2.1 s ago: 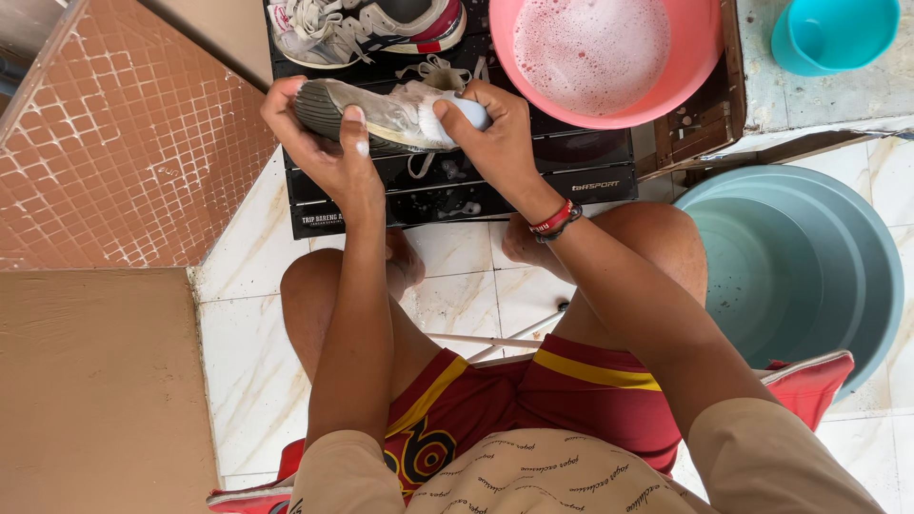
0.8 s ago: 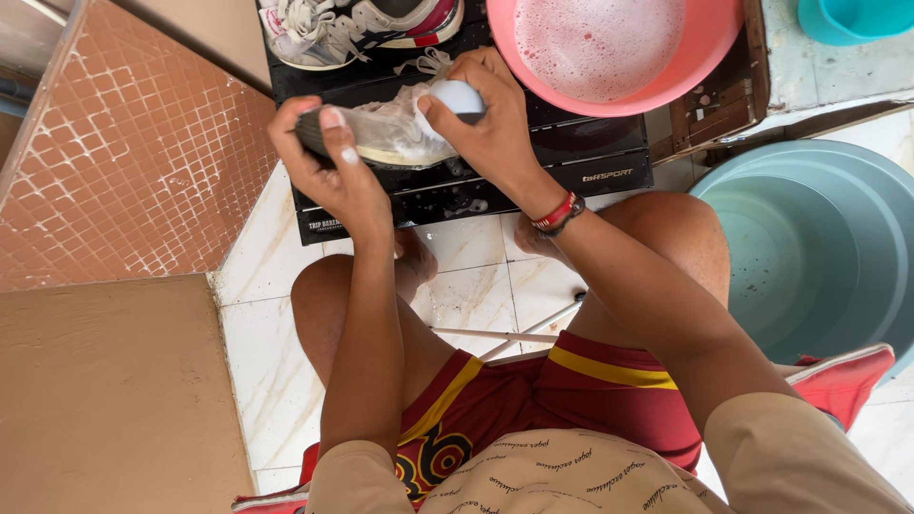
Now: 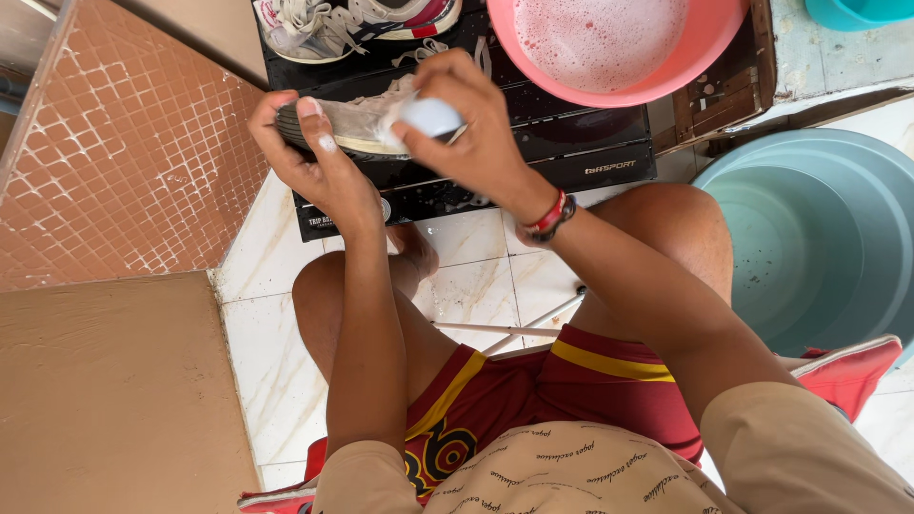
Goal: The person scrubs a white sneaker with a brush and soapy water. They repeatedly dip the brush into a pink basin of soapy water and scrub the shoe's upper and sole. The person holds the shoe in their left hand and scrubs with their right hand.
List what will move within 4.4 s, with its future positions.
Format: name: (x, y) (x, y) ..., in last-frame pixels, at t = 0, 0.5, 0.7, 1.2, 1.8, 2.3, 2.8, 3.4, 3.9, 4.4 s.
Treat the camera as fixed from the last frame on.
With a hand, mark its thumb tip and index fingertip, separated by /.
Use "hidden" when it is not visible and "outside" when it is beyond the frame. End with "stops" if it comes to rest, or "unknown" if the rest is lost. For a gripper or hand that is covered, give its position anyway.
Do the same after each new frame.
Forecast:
white sneaker with dark sole: (366, 121) (369, 119) (368, 120) (365, 122) (374, 124) (377, 127) (393, 135) (399, 133) (390, 135) (382, 133)
pale blue scrub brush: (426, 120) (443, 106) (435, 109) (424, 128) (439, 114) (438, 111) (442, 94) (449, 81) (428, 102) (422, 128)
left hand: (298, 109)/(298, 103) (287, 110)/(285, 107) (285, 107)/(287, 107) (280, 108)/(283, 110) (310, 108)/(305, 103) (312, 109)/(305, 102) (333, 117)/(325, 103) (336, 113)/(330, 99) (338, 111)/(331, 95) (343, 118)/(337, 98)
right hand: (397, 129)/(414, 112) (418, 105)/(435, 99) (404, 110)/(422, 101) (394, 135)/(410, 120) (408, 121)/(424, 106) (407, 117)/(428, 104) (404, 99)/(436, 92) (415, 82)/(447, 81) (391, 112)/(414, 104) (385, 137)/(414, 128)

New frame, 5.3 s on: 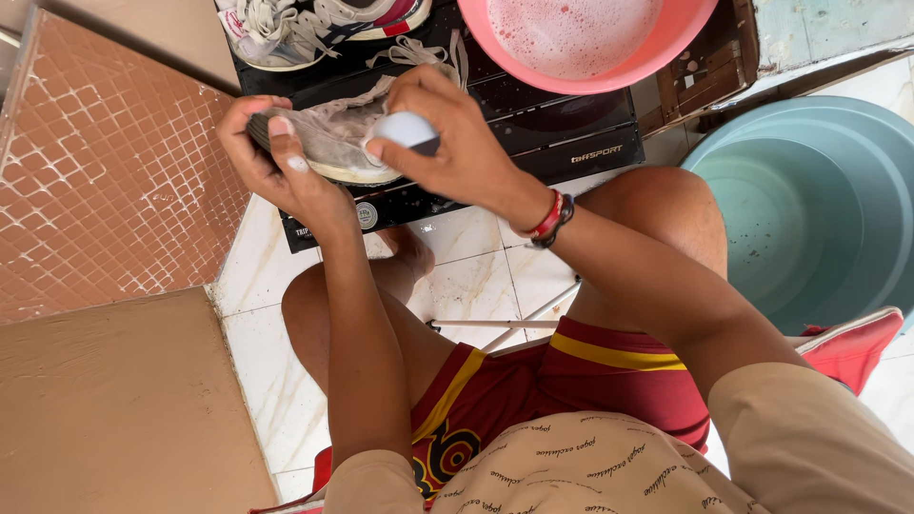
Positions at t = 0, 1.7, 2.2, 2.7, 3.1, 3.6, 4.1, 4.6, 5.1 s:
white sneaker with dark sole: (346, 137) (357, 137) (384, 130) (373, 130) (362, 143) (338, 130) (338, 127) (353, 119) (356, 124)
pale blue scrub brush: (403, 136) (423, 83) (559, 44) (500, 8) (386, 108) (382, 132) (378, 167) (383, 175) (390, 179)
left hand: (272, 123)/(271, 110) (272, 123)/(273, 107) (284, 122)/(299, 93) (263, 123)/(295, 86) (278, 116)/(306, 87) (271, 116)/(297, 59) (289, 111)/(330, 76) (280, 100)/(318, 68) (279, 98)/(320, 63)
right hand: (368, 148)/(389, 131) (389, 81)/(415, 69) (548, 26)/(575, 19) outside (363, 110)/(381, 101) (352, 161)/(374, 110) (352, 193)/(371, 140) (359, 196)/(382, 150) (366, 202)/(386, 157)

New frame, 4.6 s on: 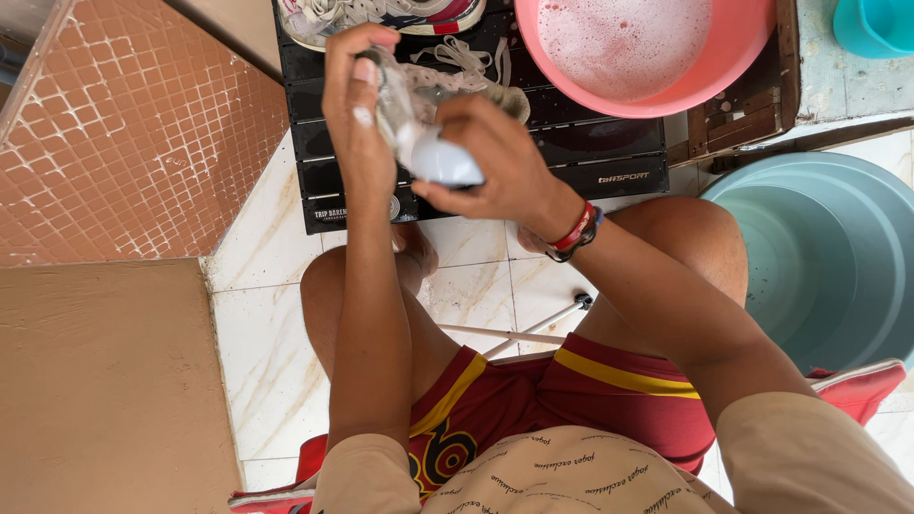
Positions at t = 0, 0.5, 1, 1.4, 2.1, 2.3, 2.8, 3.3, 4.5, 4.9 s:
white sneaker with dark sole: (423, 100) (425, 105) (433, 104) (418, 107) (415, 86) (417, 99) (414, 101) (430, 104) (409, 94) (408, 69)
pale blue scrub brush: (440, 160) (442, 167) (442, 177) (456, 130) (438, 137) (454, 125) (440, 152) (445, 176) (430, 148) (450, 101)
left hand: (361, 68)/(395, 45) (361, 66)/(398, 40) (371, 66)/(412, 43) (387, 73)/(428, 52) (382, 72)/(422, 51) (385, 73)/(424, 50) (371, 60)/(404, 40) (379, 67)/(414, 44) (319, 44)/(343, 33) (375, 60)/(401, 39)
right hand: (413, 178)/(442, 136) (414, 186)/(442, 144) (414, 198)/(440, 158) (420, 166)/(453, 116) (397, 157)/(436, 114) (415, 156)/(448, 110) (411, 174)/(437, 139) (418, 187)/(435, 161) (407, 172)/(440, 132) (421, 131)/(460, 88)

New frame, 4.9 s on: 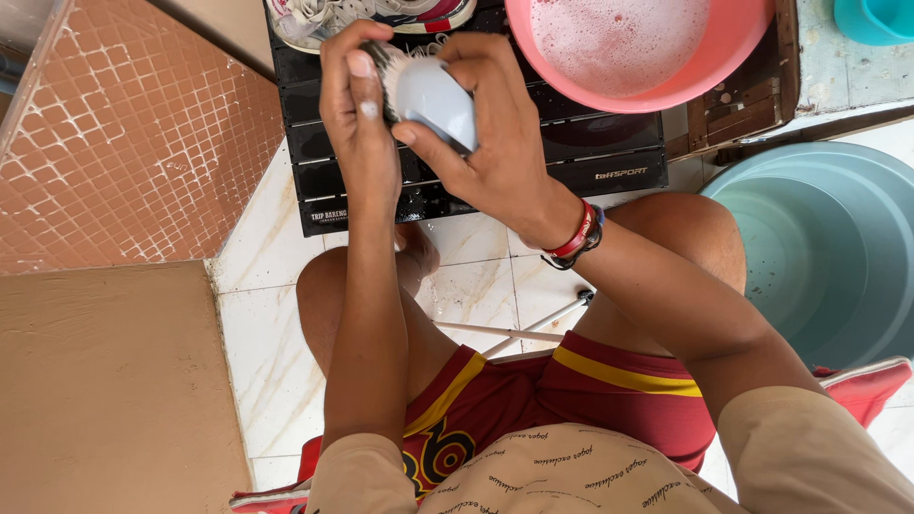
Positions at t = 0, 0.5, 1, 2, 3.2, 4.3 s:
white sneaker with dark sole: (388, 69) hidden hidden (400, 66) (430, 109) (411, 102)
pale blue scrub brush: (431, 100) (439, 71) (417, 80) (432, 111) (498, 120) (464, 135)
left hand: (352, 60)/(382, 37) (382, 63)/(400, 35) (354, 54)/(390, 37) (364, 62)/(400, 48) (348, 90)/(367, 69) (352, 86)/(372, 66)
right hand: (402, 132)/(442, 86) (406, 98)/(455, 59) (387, 106)/(430, 70) (398, 128)/(425, 73) (463, 128)/(495, 89) (433, 139)/(461, 93)

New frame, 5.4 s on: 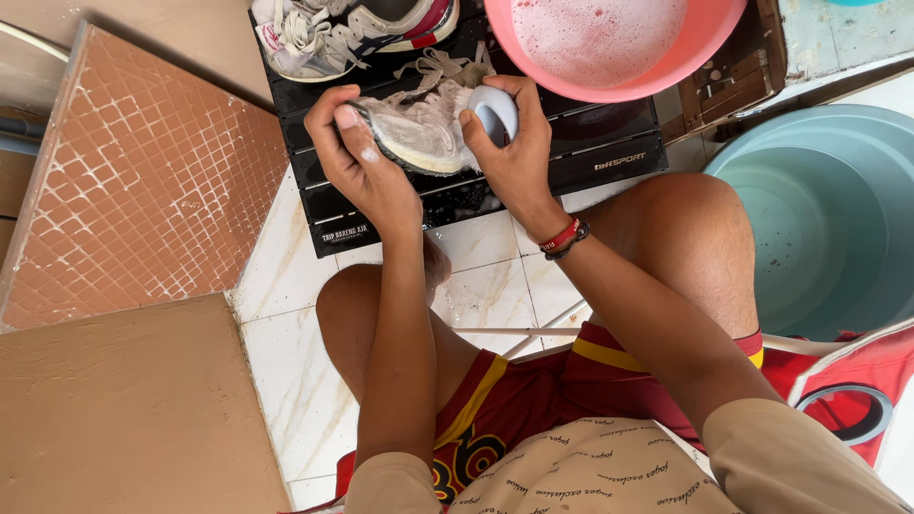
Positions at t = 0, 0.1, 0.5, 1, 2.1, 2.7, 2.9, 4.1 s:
white sneaker with dark sole: (420, 128) (410, 126) (410, 124) (416, 121) (446, 124) (424, 122) (404, 115) (425, 124)
pale blue scrub brush: (488, 116) (479, 125) (481, 128) (456, 168) (485, 181) (460, 177) (436, 165) (471, 183)
left hand: (336, 116)/(354, 96) (335, 114)/(352, 94) (325, 117)/(346, 97) (330, 110)/(350, 93) (366, 100)/(393, 82) (349, 99)/(375, 81) (341, 101)/(368, 85) (331, 104)/(355, 87)
right hand: (462, 115)/(485, 86) (446, 129)/(477, 91) (451, 133)/(480, 96) (423, 180)/(439, 141) (454, 190)/(476, 156) (427, 186)/(446, 147) (405, 179)/(417, 132) (438, 187)/(453, 159)

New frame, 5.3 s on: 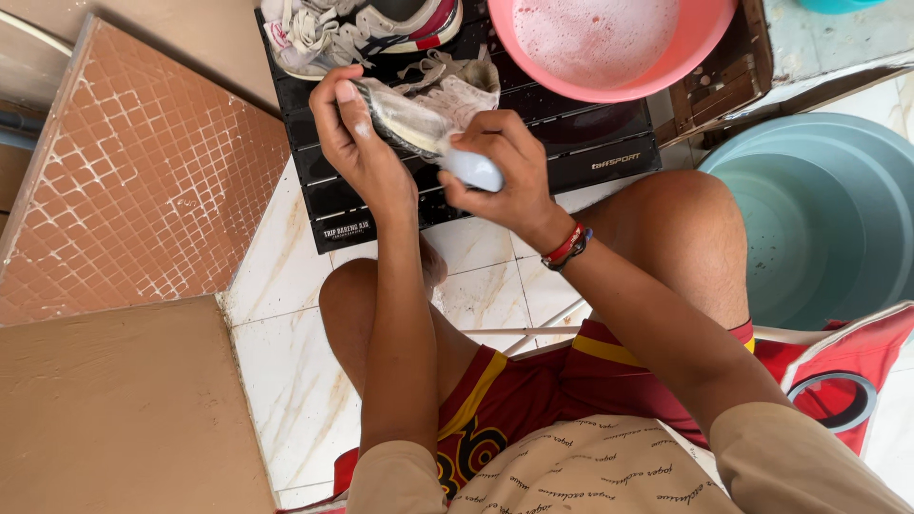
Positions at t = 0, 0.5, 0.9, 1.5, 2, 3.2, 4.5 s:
white sneaker with dark sole: (428, 109) (402, 103) (417, 106) (418, 79) (428, 106) (435, 124) (425, 90)
pale blue scrub brush: (470, 166) (439, 141) (456, 150) (422, 129) (461, 154) (497, 143) (458, 131)
left hand: (343, 89)/(362, 75) (344, 93)/(364, 79) (350, 94)/(372, 79) (359, 94)/(386, 82) (372, 93)/(395, 79) (368, 96)/(391, 88) (357, 105)/(386, 65)
right hand: (436, 172)/(452, 141) (408, 148)/(421, 111) (420, 144)/(434, 112) (390, 127)/(403, 96) (426, 155)/(444, 123) (465, 149)/(481, 119) (431, 149)/(445, 109)

